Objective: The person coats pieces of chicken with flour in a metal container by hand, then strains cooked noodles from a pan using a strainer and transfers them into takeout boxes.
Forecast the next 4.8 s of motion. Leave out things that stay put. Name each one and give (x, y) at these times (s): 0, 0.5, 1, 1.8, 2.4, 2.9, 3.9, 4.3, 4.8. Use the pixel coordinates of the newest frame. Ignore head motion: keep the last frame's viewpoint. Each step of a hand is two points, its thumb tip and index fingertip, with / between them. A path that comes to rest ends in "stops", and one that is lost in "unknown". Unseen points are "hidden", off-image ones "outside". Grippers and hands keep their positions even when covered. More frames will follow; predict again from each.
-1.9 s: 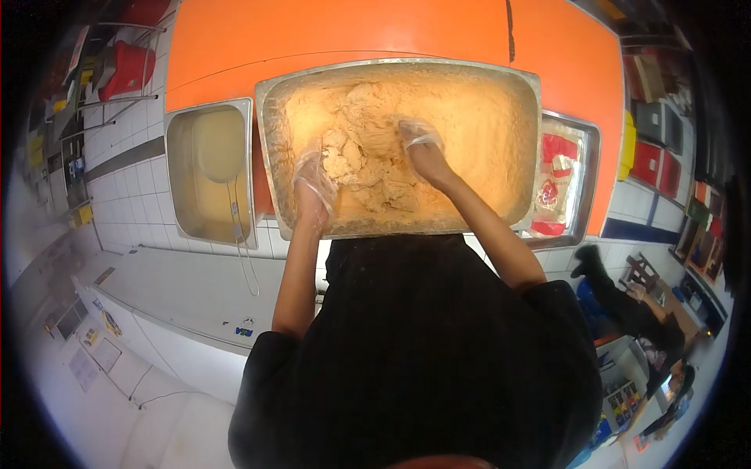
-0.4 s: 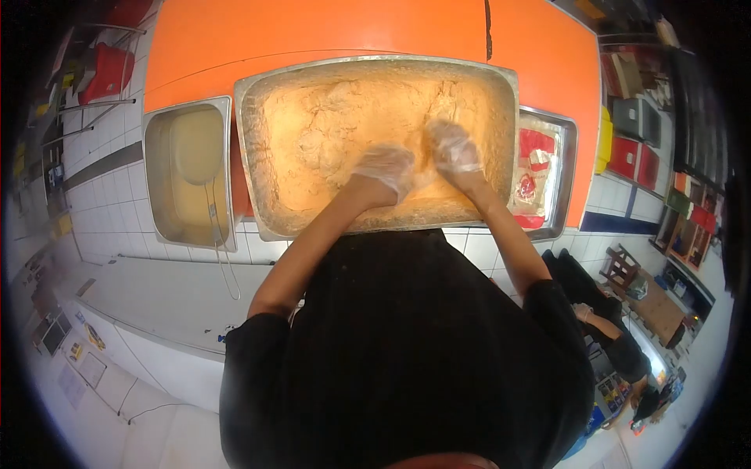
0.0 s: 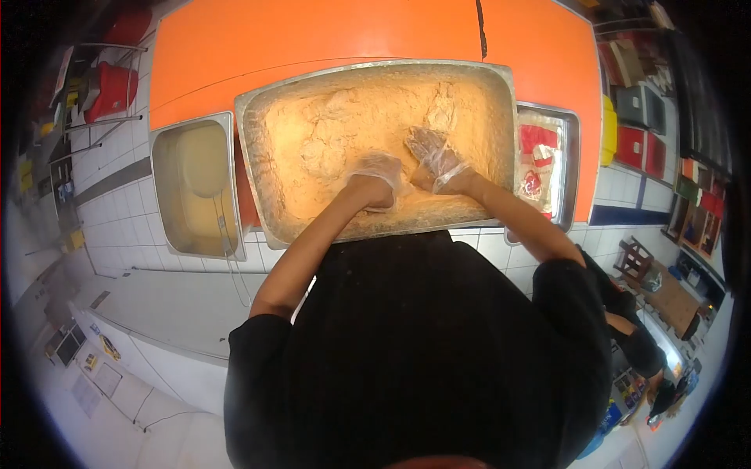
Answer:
floured chicken piece: hidden (358, 154) (353, 141) (359, 150) (328, 155) (360, 148) (337, 105) (283, 121) (302, 124)
left hand: (391, 186)/(386, 179) (351, 156)/(339, 137) (331, 132)/(344, 122) (335, 135)/(355, 128) (300, 146)/(319, 133) (348, 130)/(370, 128) (342, 108)/(318, 101) (258, 118)/(280, 107) (329, 139)/(296, 117)
right hand: (416, 175)/(413, 140) (405, 192)/(379, 159) (390, 130)/(389, 119) (393, 126)/(393, 103) (390, 177)/(374, 157) (359, 157)/(358, 134) (381, 120)/(369, 102) (363, 152)/(355, 127) (372, 169)/(364, 135)

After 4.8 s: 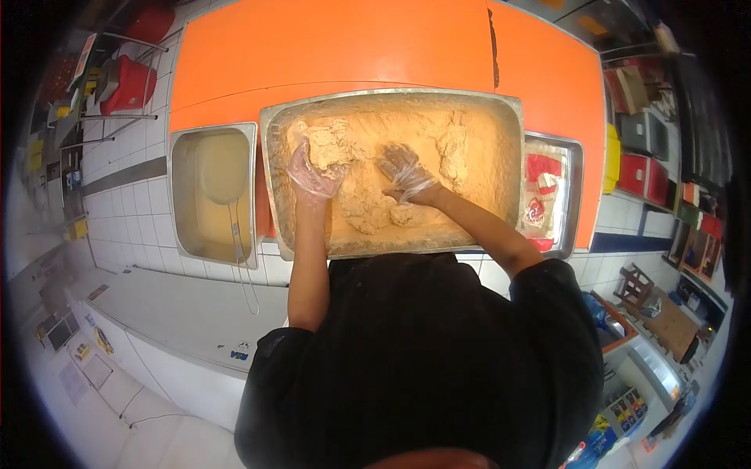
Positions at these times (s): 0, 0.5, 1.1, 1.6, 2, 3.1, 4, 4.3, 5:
floured chicken piece: (326, 142) (363, 161) (355, 155) (329, 152) (360, 155) (488, 160) (444, 167) (436, 169) (454, 151)
left hand: (351, 159)/(320, 135) (356, 150)/(374, 145) (353, 162)/(348, 140) (308, 142)/(320, 132) (336, 142)/(359, 135) (438, 145)/(443, 142) (442, 195)/(447, 184) (434, 196)/(436, 188) (333, 168)/(329, 167)
right hand: (385, 191)/(380, 157) (374, 151)/(372, 138) (395, 149)/(394, 135) (392, 191)/(384, 173) (410, 149)/(409, 145) (520, 167)/(498, 148) (439, 156)/(429, 148) (435, 153)/(422, 145) (344, 159)/(353, 157)

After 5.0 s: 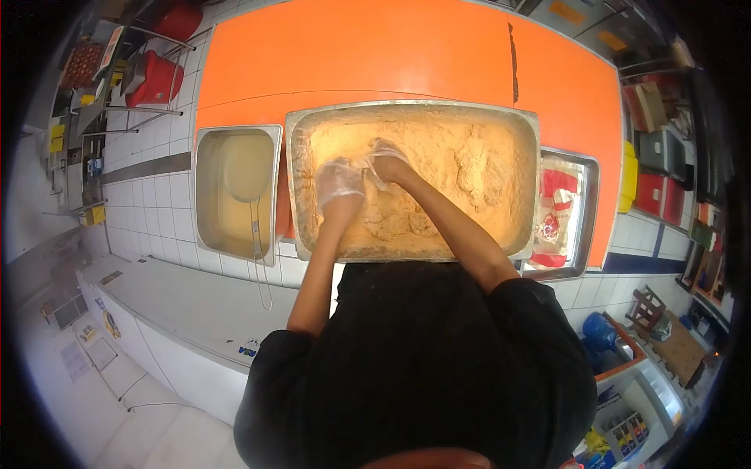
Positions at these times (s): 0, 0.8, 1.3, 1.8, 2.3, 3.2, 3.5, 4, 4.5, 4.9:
floured chicken piece: (374, 171) (394, 140) (394, 140) (394, 137) (414, 136) (444, 136) stops
floured chicken piece: hidden (359, 157) (353, 181) (352, 146) (340, 170) (331, 178) (312, 176) (329, 175) (352, 169) (367, 166)
floured chicken piece: hidden hidden hidden hidden (379, 190) (370, 197) (394, 176) (405, 167) stops
left hand: (354, 174)/(350, 173) (372, 165)/(370, 159) (418, 194)/(416, 186) (359, 148)/(357, 139) (355, 170)/(350, 170) (311, 176)/(312, 167) (293, 175)/(298, 162) (307, 177)/(307, 169) (359, 175)/(354, 162) (347, 206)/(349, 203)
right hand: (365, 166)/(374, 165) (419, 186)/(423, 162) (422, 206)/(421, 197) (386, 150)/(391, 126) (421, 145)/(419, 138) (364, 201)/(374, 186) (406, 159)/(419, 153) (382, 220)/(379, 200) (402, 209)/(411, 205) (389, 204)/(394, 200)

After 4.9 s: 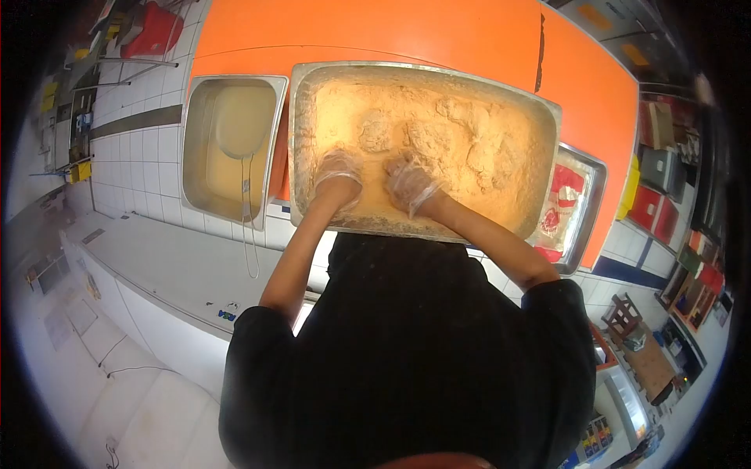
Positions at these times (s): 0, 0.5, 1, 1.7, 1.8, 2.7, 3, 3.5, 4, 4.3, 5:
floured chicken piece: (375, 131) (375, 131) (375, 131) (361, 126) (352, 138) (382, 146) (417, 113) (454, 114) stops
floured chicken piece: hidden hidden hidden hidden hidden hidden hidden hidden hidden (347, 184) (317, 182)
left hand: (348, 171)/(350, 168) (375, 198)/(374, 195) (384, 158)/(396, 157) (374, 130)/(366, 110) (355, 131)/(346, 121) (369, 131)/(378, 126) (411, 96)/(420, 93) (390, 147)/(386, 134) (388, 179)/(382, 170) (363, 183)/(356, 180) (301, 191)/(296, 169)
right hand: (394, 174)/(399, 170) (435, 201)/(432, 188) (406, 186)/(408, 182) (404, 147)/(404, 124) (385, 150)/(384, 126) (390, 148)/(390, 128) (441, 152)/(444, 139) (393, 179)/(389, 166) (404, 145)/(399, 119) (372, 126)/(388, 97) (330, 186)/(318, 163)

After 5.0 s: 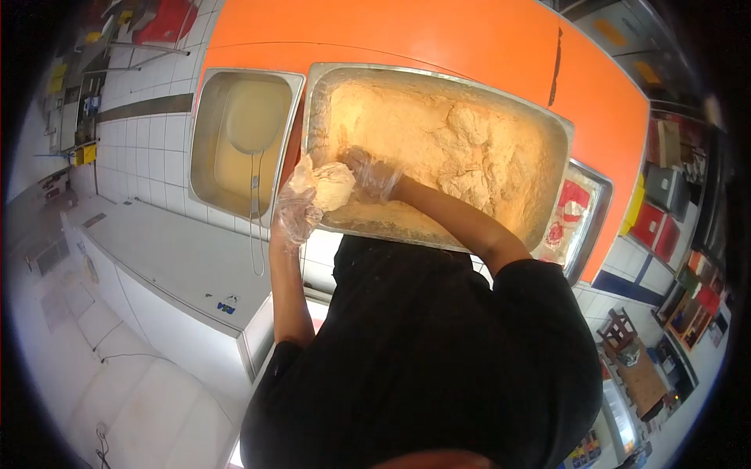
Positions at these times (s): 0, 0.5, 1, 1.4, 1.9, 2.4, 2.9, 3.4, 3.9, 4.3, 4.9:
floured chicken piece: (329, 184) (355, 167) (378, 155) (403, 159) (404, 139) (447, 145) (467, 162) stops
left hand: (312, 192)/(308, 169) (340, 176)/(339, 161) (359, 148)/(383, 145) (356, 140)/(364, 133) (373, 133)/(393, 128) (389, 133)/(414, 130) (425, 213)/(430, 208) (405, 190)/(411, 180) (398, 198)/(402, 190) (385, 159)/(394, 163) (406, 188)/(405, 185)
right hand: (340, 187)/(330, 163) (382, 156)/(380, 147) (368, 163)/(379, 135) (421, 133)/(396, 132) (398, 142)/(406, 114) (458, 133)/(461, 124) (466, 189)/(466, 180) (437, 196)/(444, 193) (418, 204)/(423, 197) (398, 187)/(400, 181) (465, 204)/(477, 208)

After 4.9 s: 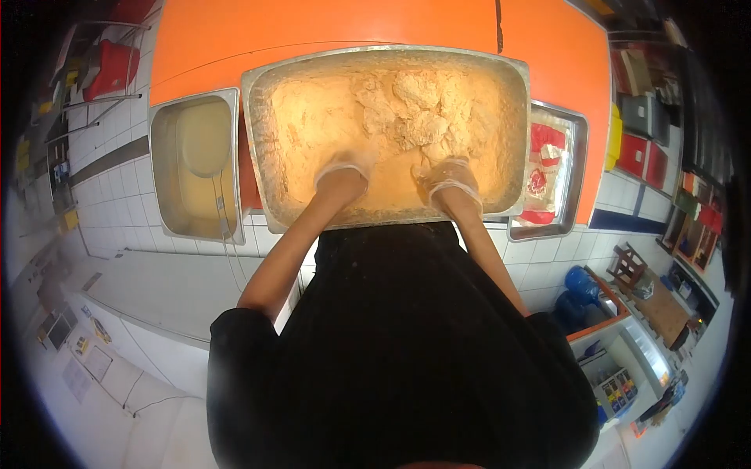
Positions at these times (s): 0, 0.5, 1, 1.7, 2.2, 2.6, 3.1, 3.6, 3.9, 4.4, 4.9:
large metal flour container: (387, 137) (387, 137) (387, 137) (387, 137) (387, 137) (387, 137) (387, 137) (387, 137) (386, 134) (412, 40) outside
floured chicken piece: hidden hidden hidden (355, 175) (309, 187) (325, 183) (379, 156) (421, 140) (421, 140) (421, 140) hidden
left hand: (364, 170)/(363, 167) (391, 163)/(394, 168) (342, 172)/(345, 160) (347, 158)/(354, 164) (307, 177)/(310, 177) (318, 162)/(325, 163) (378, 125)/(391, 132) (367, 173)/(377, 155) (335, 219)/(330, 212) (342, 91)/(336, 89) (441, 17)/(436, 13)
right hand: (430, 172)/(445, 172) (397, 182)/(393, 177) (411, 188)/(422, 187) (351, 176)/(351, 169) (339, 159)/(326, 135) (358, 199)/(366, 195) (391, 152)/(388, 133) (458, 153)/(464, 137) (461, 198)/(468, 181) (482, 98)/(488, 84) outside/(452, 4)

